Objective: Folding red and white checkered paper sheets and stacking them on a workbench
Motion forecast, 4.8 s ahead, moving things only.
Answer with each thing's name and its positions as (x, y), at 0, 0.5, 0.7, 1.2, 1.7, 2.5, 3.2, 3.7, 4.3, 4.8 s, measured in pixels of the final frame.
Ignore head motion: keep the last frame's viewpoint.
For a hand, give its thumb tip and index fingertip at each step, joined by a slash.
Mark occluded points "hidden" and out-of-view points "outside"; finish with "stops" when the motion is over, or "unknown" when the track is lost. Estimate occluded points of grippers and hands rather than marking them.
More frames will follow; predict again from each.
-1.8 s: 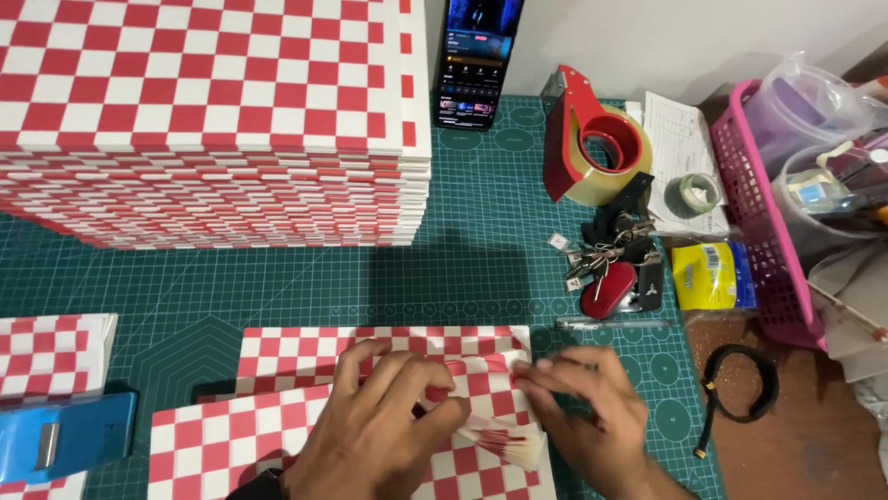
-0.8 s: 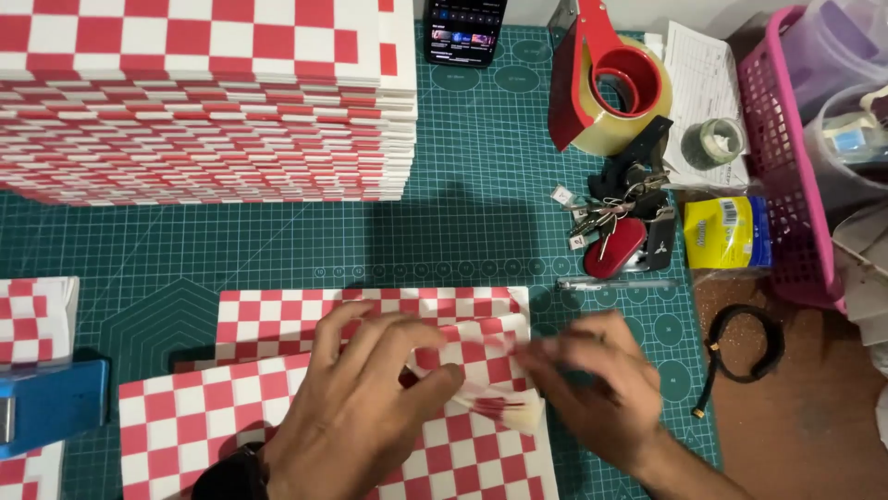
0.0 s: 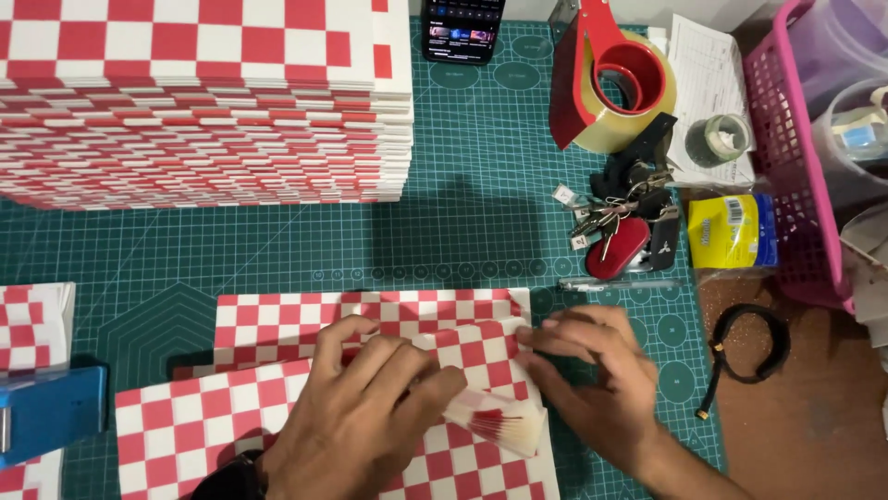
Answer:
left hand: (423, 380)/(449, 385) (425, 376)/(447, 390) (430, 385)/(445, 389) (479, 494)/(456, 397) (473, 487)/(449, 400) (434, 410)/(446, 390) (423, 389)/(436, 396) (417, 381)/(439, 396) (425, 379)/(440, 388) (437, 377)/(446, 383)
right hand: (524, 365)/(551, 328) (524, 362)/(547, 337) (521, 375)/(548, 355) (521, 363)/(546, 332) (519, 376)/(556, 347) (520, 379)/(543, 359) (521, 382)/(544, 367) (518, 365)/(542, 328) (518, 368)/(547, 326) (537, 381)/(567, 328)

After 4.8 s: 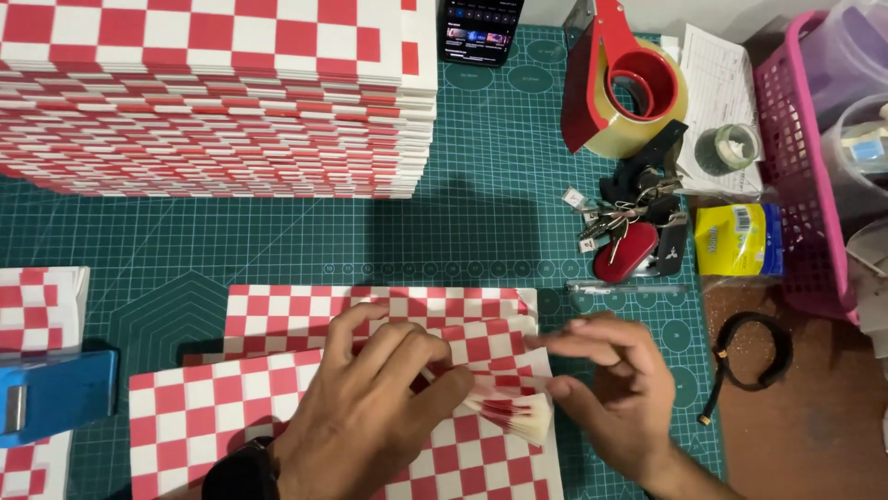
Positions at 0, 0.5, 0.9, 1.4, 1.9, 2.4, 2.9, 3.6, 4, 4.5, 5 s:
batch of red and white checkered sheets: (330, 429) (331, 427) (329, 424) (322, 421) (322, 419) (321, 421) (325, 420) (329, 424) (333, 435) (337, 469) (335, 499)
left hand: (450, 371)/(459, 378) (459, 369)/(462, 373) (439, 362)/(462, 370) (434, 389)/(457, 381) (438, 390)/(455, 383) (436, 382)/(451, 371) (438, 384)/(455, 382) (458, 402)/(462, 382) (440, 381)/(460, 389) (464, 413)/(471, 391) (438, 414)/(467, 440)
right hand: (547, 380)/(579, 328) (540, 376)/(579, 320) (534, 359)/(569, 320) (536, 383)/(569, 364) (524, 362)/(555, 324) (537, 388)/(578, 373) (525, 365)/(551, 332) (532, 360)/(562, 321) (537, 385)/(574, 364) (532, 450)/(616, 414) (517, 470)/(543, 396)

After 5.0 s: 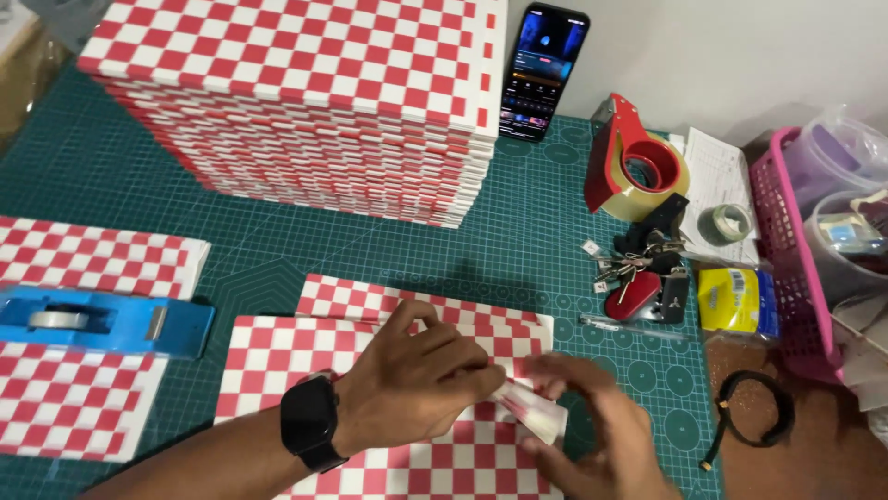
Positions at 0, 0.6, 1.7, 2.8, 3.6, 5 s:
blue tape dispenser: (94, 324) (94, 324) (90, 295) (454, 250) (474, 244) (474, 244)
batch of red and white checkered sheets: (382, 417) (323, 468) (383, 426) (393, 397) (378, 440) outside
left hand: (470, 360)/(489, 381) (396, 496)/(420, 468) (52, 344)/(36, 261) (437, 279)/(438, 227) (186, 308)/(183, 263) unknown
right hand: (524, 433)/(551, 365) (544, 398)/(523, 376) (534, 387)/(531, 364) (553, 398)/(527, 374) (554, 435)/(543, 403) outside/(539, 445)

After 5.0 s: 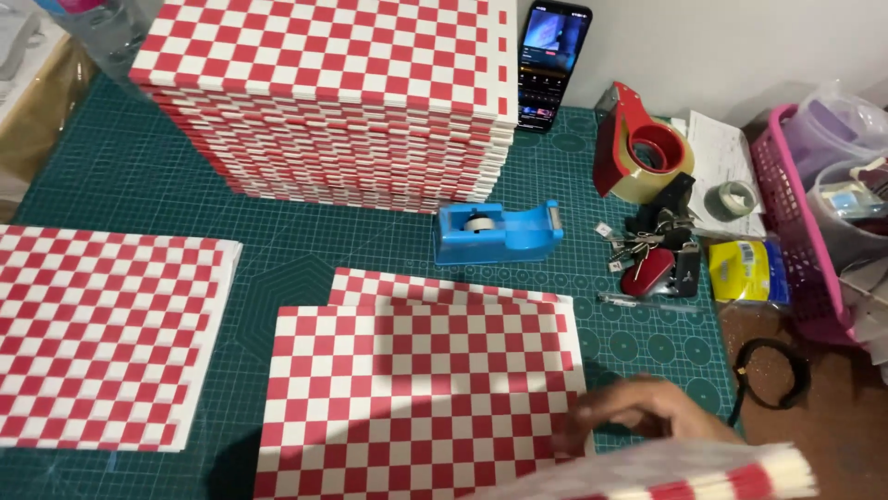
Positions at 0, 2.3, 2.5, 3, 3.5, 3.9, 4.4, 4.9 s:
batch of red and white checkered sheets: (652, 475) (562, 211) (561, 277) hidden hidden hidden hidden hidden
batch of red and white checkered sheets: (100, 337) (242, 395) (395, 383) (433, 369) (442, 370) (461, 368) (450, 350) (466, 354)
right hand: (631, 459)/(584, 412) (599, 409)/(576, 382) (594, 430)/(572, 387) (592, 407)/(563, 382) (599, 397)/(567, 375) (584, 381)/(554, 363) (609, 388)/(589, 349) (626, 348)/(619, 291)

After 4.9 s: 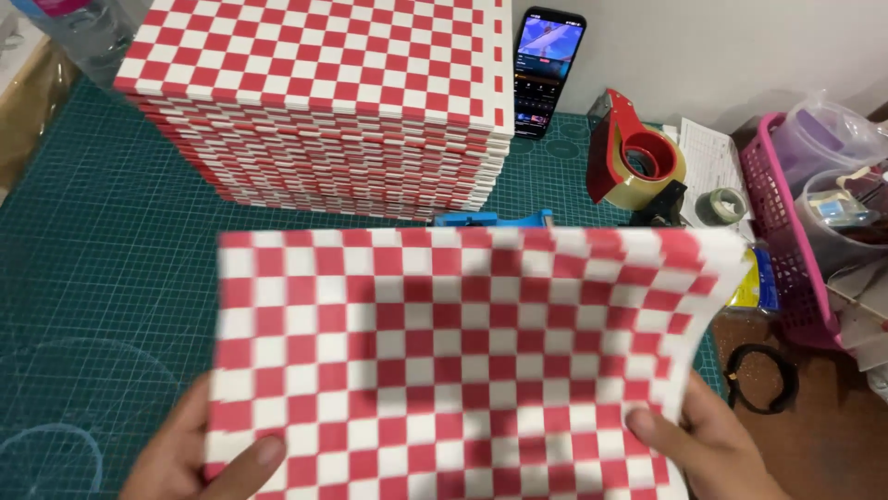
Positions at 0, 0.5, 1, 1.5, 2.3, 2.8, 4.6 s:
batch of red and white checkered sheets: (458, 368) (521, 313) (474, 352) (477, 404) (442, 356) (488, 374) outside
left hand: (279, 445)/(272, 365) (269, 425)/(266, 390) (260, 439)/(183, 389) (264, 445)/(244, 390) (276, 407)/(252, 365) (282, 437)/(243, 372) outside
right hand: (618, 361)/(611, 302) (680, 368)/(720, 297) (663, 394)/(709, 324) (623, 408)/(635, 346) (611, 356)/(622, 311) (625, 397)/(695, 310) outside

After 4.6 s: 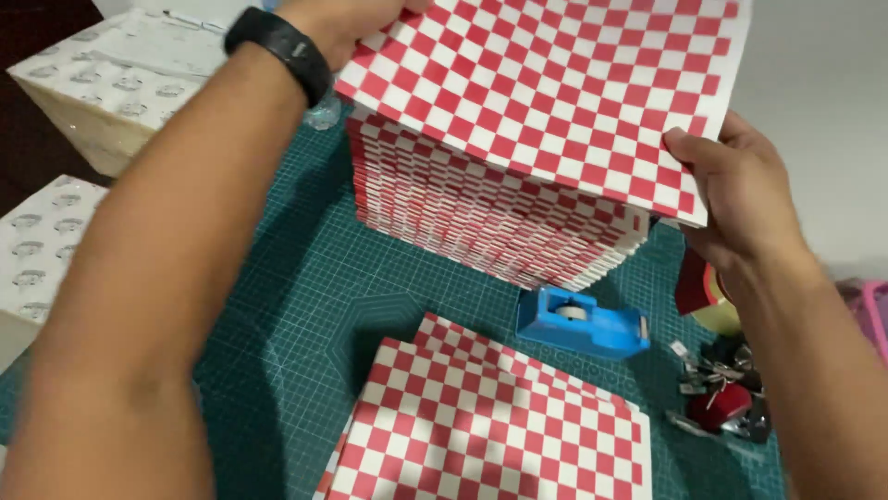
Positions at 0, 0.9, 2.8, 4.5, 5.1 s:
batch of red and white checkered sheets: (548, 83) (525, 114) (588, 113) (521, 112) (518, 111)
left hand: outside (371, 116)/(361, 88) unknown
right hand: (667, 134)/(672, 115) (631, 151)/(637, 146) (645, 222)/(676, 181) (631, 220)/(675, 181) (633, 219)/(675, 180)

